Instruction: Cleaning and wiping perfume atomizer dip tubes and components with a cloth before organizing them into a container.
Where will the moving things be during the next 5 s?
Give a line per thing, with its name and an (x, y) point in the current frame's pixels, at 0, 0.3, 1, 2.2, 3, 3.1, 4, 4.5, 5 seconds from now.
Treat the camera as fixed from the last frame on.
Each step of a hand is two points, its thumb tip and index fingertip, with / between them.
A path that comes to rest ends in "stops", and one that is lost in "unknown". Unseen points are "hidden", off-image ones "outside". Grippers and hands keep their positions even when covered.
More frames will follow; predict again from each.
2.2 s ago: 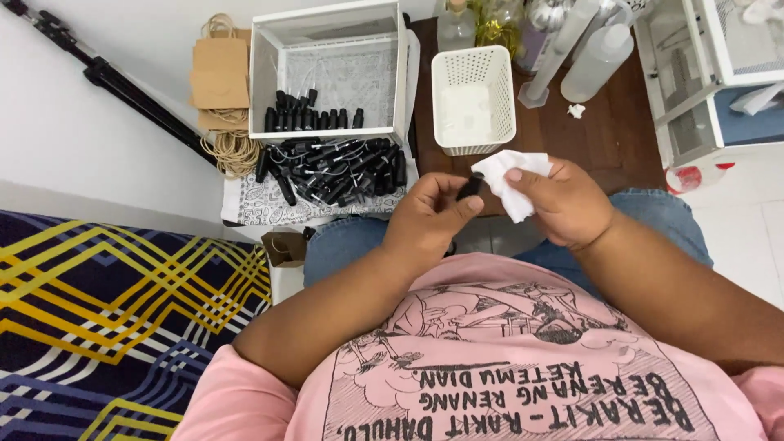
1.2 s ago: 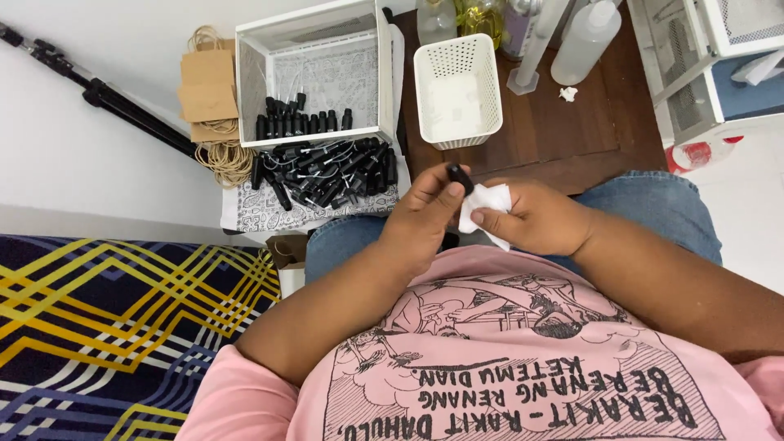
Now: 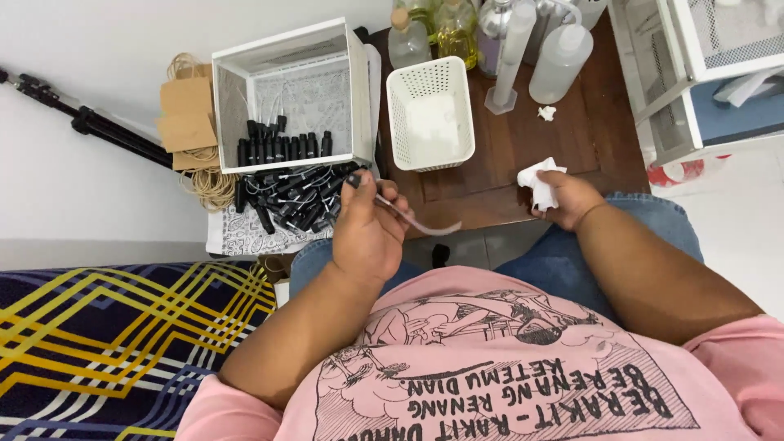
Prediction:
white tissue: (540, 181) (532, 182) (545, 175) (538, 183) (548, 198) (551, 199) (550, 185) (544, 181) (544, 180)
black atomizer pump with dip tube: (360, 181) (390, 172) (340, 209) hidden (287, 123) (289, 124) stops
left hand: (365, 183)/(369, 178) (373, 173)/(396, 162) (326, 188)/(344, 204) (314, 160)/(309, 162) (298, 132)/(294, 126) (298, 131)/(292, 126) (292, 194)/(291, 190) (292, 215)/(292, 197) (262, 191)/(268, 187)
right hand: (534, 172)/(537, 178) (527, 174)/(526, 180) (542, 168)/(540, 173) (534, 178)/(530, 186) (544, 191)/(538, 193) (547, 191)/(542, 194) (545, 179)/(540, 181) (540, 174)/(534, 174) (537, 173)/(535, 172)

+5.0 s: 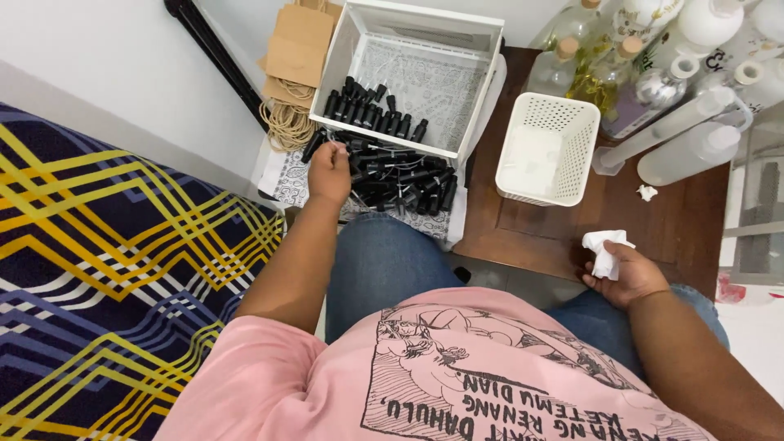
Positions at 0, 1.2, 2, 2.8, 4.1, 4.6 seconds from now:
white tissue: (605, 251) (587, 284) (629, 249) (636, 278) (575, 291) (589, 289)
black atomizer pump with dip tube: (336, 147) (542, 315) (532, 293) (536, 325) (537, 304) (538, 312)
small clear plastic cap: hidden hidden (526, 308) (525, 333) (526, 310) (528, 318)
left hand: (340, 151)/(345, 149) (568, 283)/(568, 303) (545, 279)/(563, 277) (569, 309)/(566, 310) (557, 285)/(534, 250) (561, 303)/(540, 267)
right hand: (603, 243)/(599, 240) (582, 272)/(568, 280) (632, 248)/(614, 235) (614, 270)/(603, 265) (556, 292)/(539, 290) (568, 282)/(556, 285)

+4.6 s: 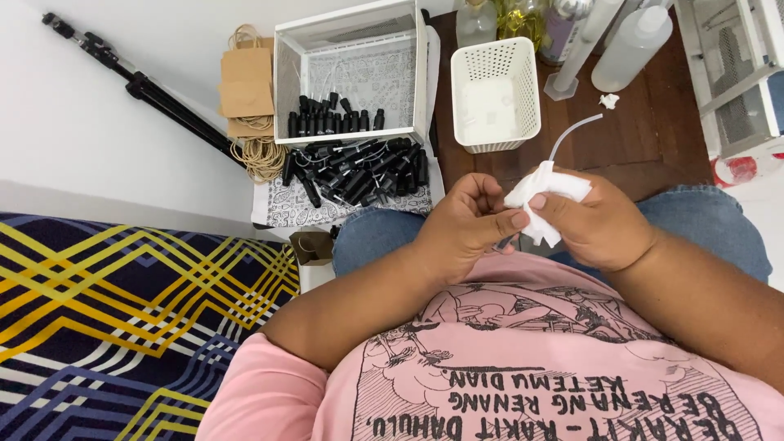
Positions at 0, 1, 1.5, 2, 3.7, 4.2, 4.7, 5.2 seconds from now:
white tissue: (545, 196) (538, 247) (538, 246) (540, 236) (542, 219) (549, 212) (541, 221) (534, 205)
black atomizer pump with dip tube: (510, 235) (493, 188) (513, 199) (521, 189) (528, 170) (543, 159) (522, 175) (479, 167)
small clear plastic cap: (502, 244) (510, 201) hidden hidden hidden hidden hidden (517, 192)
left hand: (523, 217)/(501, 195) (489, 184)/(483, 173) (520, 207)/(526, 189) (523, 213)/(518, 196) unknown
right hand: (524, 197)/(516, 204) (518, 201)/(518, 236) (513, 215)/(526, 226) (520, 201)/(532, 217) (532, 180)/(540, 196) (547, 172)/(544, 190) (522, 185)/(523, 201) (510, 193)/(531, 187)

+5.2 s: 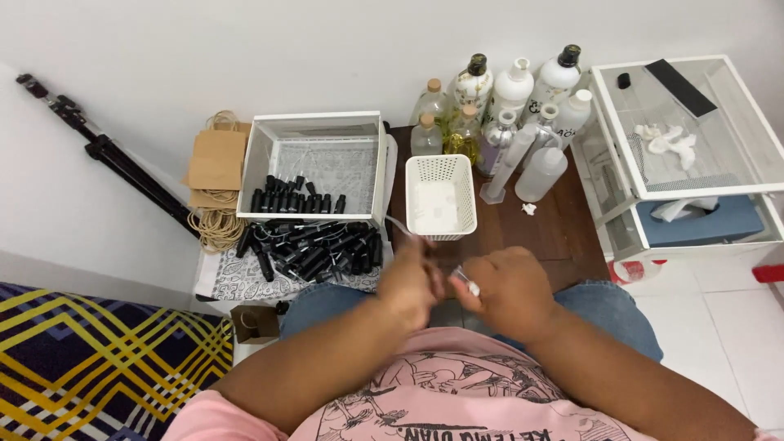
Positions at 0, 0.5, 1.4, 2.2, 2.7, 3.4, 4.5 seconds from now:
white tissue: (473, 288) (520, 274) (522, 282) (521, 281) (520, 280) (522, 279) hidden
black atomizer pump with dip tube: (428, 251) (411, 244) (373, 225) (379, 225) (382, 225) (387, 227) (371, 235)
left hand: (421, 242)/(440, 252) (404, 232)/(407, 235) (351, 217)/(385, 215) (358, 215)/(384, 217) (364, 213)/(390, 217) (368, 216)/(393, 221) (355, 226)/(376, 233)
right hand: (453, 276)/(470, 272) (520, 243)/(511, 256) (518, 258)/(522, 266) (518, 256)/(517, 264) (515, 256)/(515, 263) (515, 257)/(521, 265) (528, 268)/(529, 276)

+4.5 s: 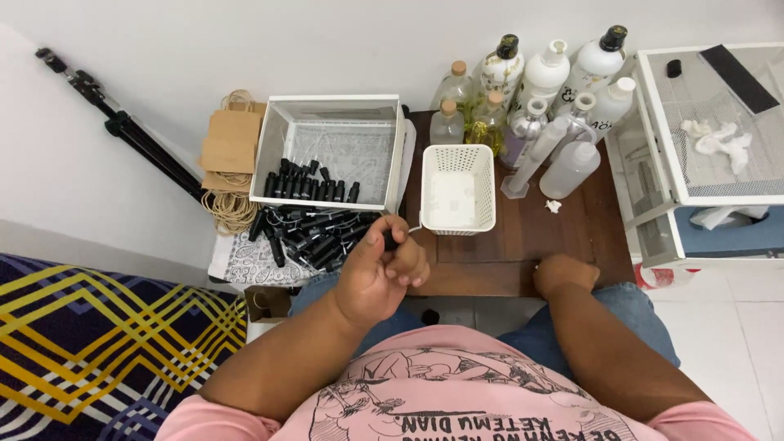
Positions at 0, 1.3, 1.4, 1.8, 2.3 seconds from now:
white tissue: hidden (530, 248) (522, 244) (471, 218) (411, 276)
black atomizer pump with dip tube: (391, 240) (358, 245) (357, 247) (381, 275) (387, 287)
small clear plastic cap: hidden hidden (535, 245) (525, 255) (501, 279)
left hand: (373, 231)/(396, 238) (352, 258)/(361, 236) (355, 257)/(360, 235) (373, 256)/(386, 254) (395, 280)/(402, 281)
right hand: (555, 273)/(555, 282) (533, 251)/(546, 250) (527, 246)/(544, 244) (461, 225)/(469, 208) (406, 279)/(396, 273)

